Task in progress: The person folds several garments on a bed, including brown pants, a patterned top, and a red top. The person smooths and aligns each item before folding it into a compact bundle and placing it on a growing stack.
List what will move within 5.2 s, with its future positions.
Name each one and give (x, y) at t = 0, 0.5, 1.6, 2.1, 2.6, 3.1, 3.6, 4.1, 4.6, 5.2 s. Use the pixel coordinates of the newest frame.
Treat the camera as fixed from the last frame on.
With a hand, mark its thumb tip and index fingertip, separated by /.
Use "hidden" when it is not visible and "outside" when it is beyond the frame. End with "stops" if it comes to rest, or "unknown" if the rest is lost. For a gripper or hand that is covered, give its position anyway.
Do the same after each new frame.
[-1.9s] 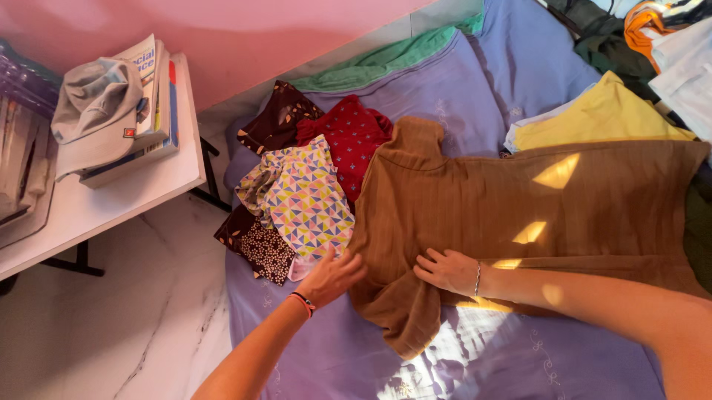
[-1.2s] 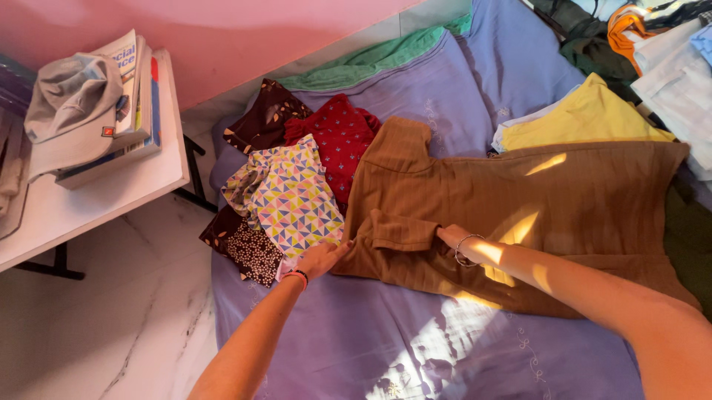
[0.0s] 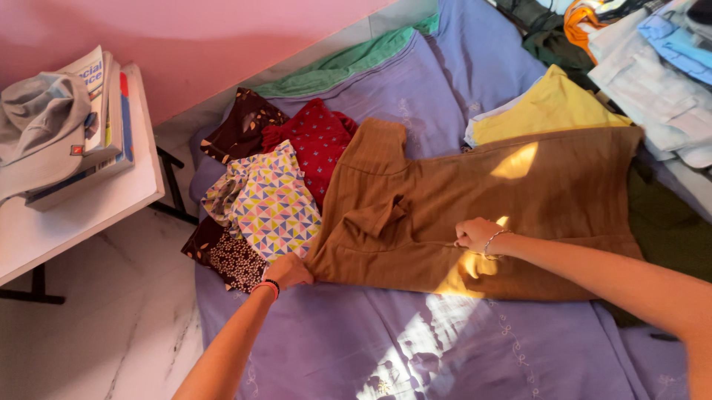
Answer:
brown t-shirt: (473, 217) (474, 217) (475, 213) (475, 215) (474, 216) (471, 213) (476, 215) (471, 222) (461, 221) (461, 247)
left hand: (305, 283)/(302, 281) (377, 245)/(381, 234) (351, 209)/(347, 203) (359, 202)/(345, 186) (334, 212)/(338, 212) (347, 211)/(339, 205) (333, 230)/(328, 221) (388, 173)/(389, 168) (451, 163)/(454, 150) (429, 239)/(431, 237)
right hand: (456, 242)/(462, 241) (504, 253)/(513, 244) (392, 221)/(392, 203) (389, 202)/(396, 188) (394, 233)/(389, 231) (378, 246)/(378, 241) (387, 235)/(394, 226) (497, 146)/(498, 143) (575, 152)/(585, 126) (601, 249)/(588, 240)

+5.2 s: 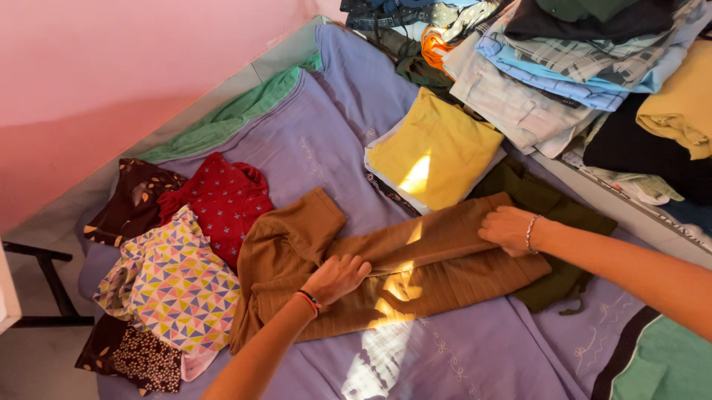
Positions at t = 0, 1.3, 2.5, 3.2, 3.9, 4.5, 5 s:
brown t-shirt: (389, 272) (398, 266) (394, 265) (391, 269) (396, 268) (396, 259) (391, 262)
left hand: (357, 273)/(358, 270) (262, 222)/(268, 216) (220, 249)/(211, 247) (259, 340)/(275, 319) (280, 369)/(291, 343) (254, 283)/(249, 282) (290, 305)/(278, 279)
right hand: (505, 244)/(493, 238) (321, 205)/(318, 203) (316, 266)/(321, 253) (344, 302)/(325, 305) (339, 318)/(334, 314) (309, 266)/(314, 266) (301, 295)/(283, 267)

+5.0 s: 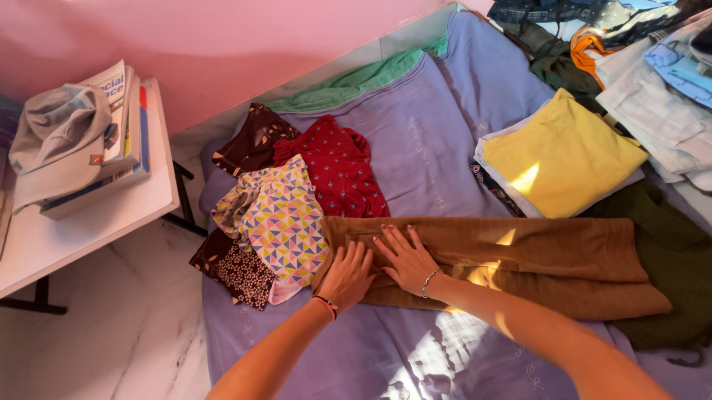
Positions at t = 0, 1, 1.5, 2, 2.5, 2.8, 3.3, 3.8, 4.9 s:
brown t-shirt: (484, 263) (481, 271) (462, 266) (465, 262) (465, 266) (437, 265) (417, 258) stops
left hand: (372, 275)/(367, 248) (378, 288)/(375, 271) (555, 281)/(556, 260) (584, 292)/(576, 249) (527, 244)/(545, 232) (456, 234)/(489, 227) (446, 242)/(448, 237) (471, 247)/(465, 221) (455, 253)/(451, 229)
right hand: (384, 269)/(375, 238) (493, 268)/(508, 235) (610, 260)/(627, 249) (609, 256)/(616, 260) (605, 254)/(619, 244) (473, 242)/(487, 222) (481, 241)/(476, 231) (499, 237)/(493, 220) (461, 250)/(464, 227)

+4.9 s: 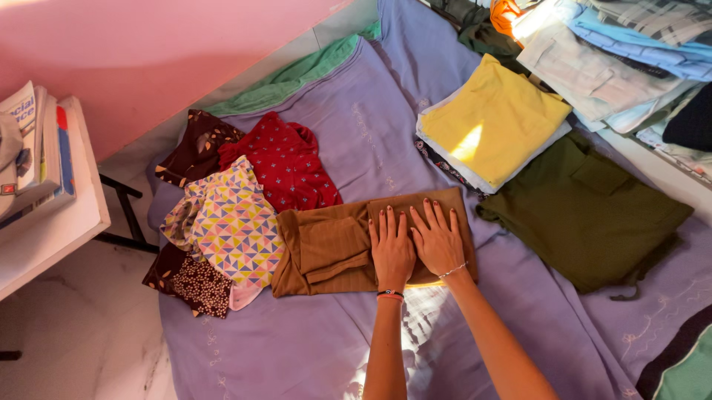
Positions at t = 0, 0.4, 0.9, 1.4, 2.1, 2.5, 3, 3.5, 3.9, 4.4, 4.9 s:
brown t-shirt: (375, 244) (375, 245) (382, 248) (496, 256) (450, 256) (445, 260) (441, 260) (449, 263) (448, 260) stops
left hand: (408, 233)/(401, 211) (406, 235)/(401, 213) (418, 232)/(410, 213) (548, 247)/(535, 222) (405, 250)/(407, 237) (406, 261)/(381, 228) (440, 249)/(423, 223) (435, 260)/(420, 236) (432, 259)/(418, 235) (432, 245)/(418, 222) (441, 251)/(427, 241)
right hand: (413, 230)/(413, 207) (433, 234)/(435, 217) (459, 226)/(468, 204) (574, 225)/(574, 197) (420, 252)/(416, 231) (452, 247)/(459, 220) (450, 239)/(454, 211) (452, 252)/(460, 224) (450, 235)/(459, 207) (459, 241)/(460, 217) (469, 245)/(491, 240)

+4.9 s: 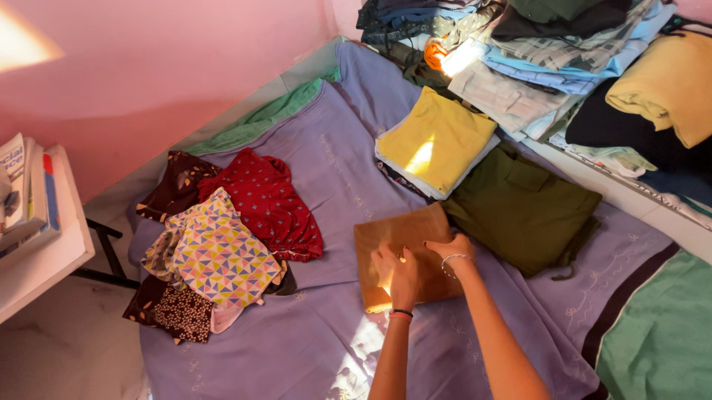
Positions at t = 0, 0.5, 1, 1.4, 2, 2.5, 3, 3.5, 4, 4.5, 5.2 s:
brown t-shirt: (407, 258) (401, 203) (397, 259) stops
left hand: (401, 250)/(389, 243) (337, 240)/(370, 220) (370, 272)/(373, 259) (358, 234)/(348, 233) (366, 232)/(349, 221) (367, 220)/(356, 209) (356, 229)/(356, 224) (358, 222)/(360, 213) (350, 248)/(354, 238) (381, 257)/(364, 238) (362, 264)/(349, 258)
right hand: (426, 244)/(445, 239) (399, 237)/(395, 224) (408, 255)/(409, 240) (418, 225)/(429, 221) (424, 226)/(432, 216) (390, 234)/(391, 214) (399, 231)/(404, 215) (407, 243)/(409, 225) (391, 240)/(393, 236) (383, 222)/(379, 211) (424, 254)/(444, 243)

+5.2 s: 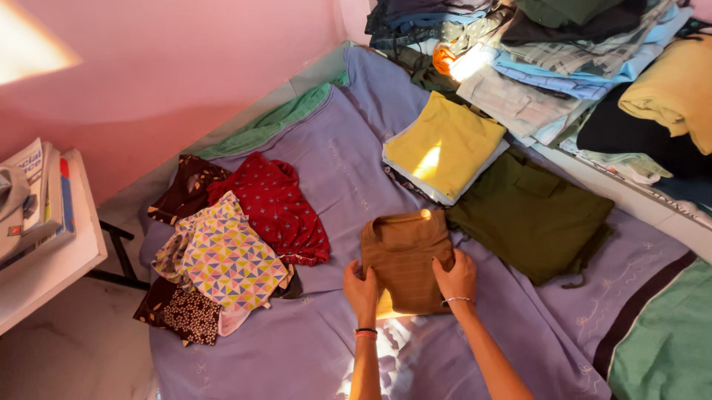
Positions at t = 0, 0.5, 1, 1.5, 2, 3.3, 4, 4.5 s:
brown t-shirt: (408, 264) (431, 267) (520, 217) (516, 229) (524, 229) stops
left hand: (369, 268)/(356, 262) (395, 264)/(401, 252) (505, 230)/(499, 220) (474, 229)/(462, 222) (498, 232)/(484, 211) (502, 239)/(481, 207) (327, 232)/(334, 230) (212, 277)/(177, 280)
right hand: (433, 260)/(453, 249) (457, 248)/(461, 245) (527, 192)/(541, 166) (531, 184)/(540, 178) (512, 182)/(513, 162) (523, 211)/(551, 187) (325, 220)/(321, 201) (258, 266)/(263, 247)

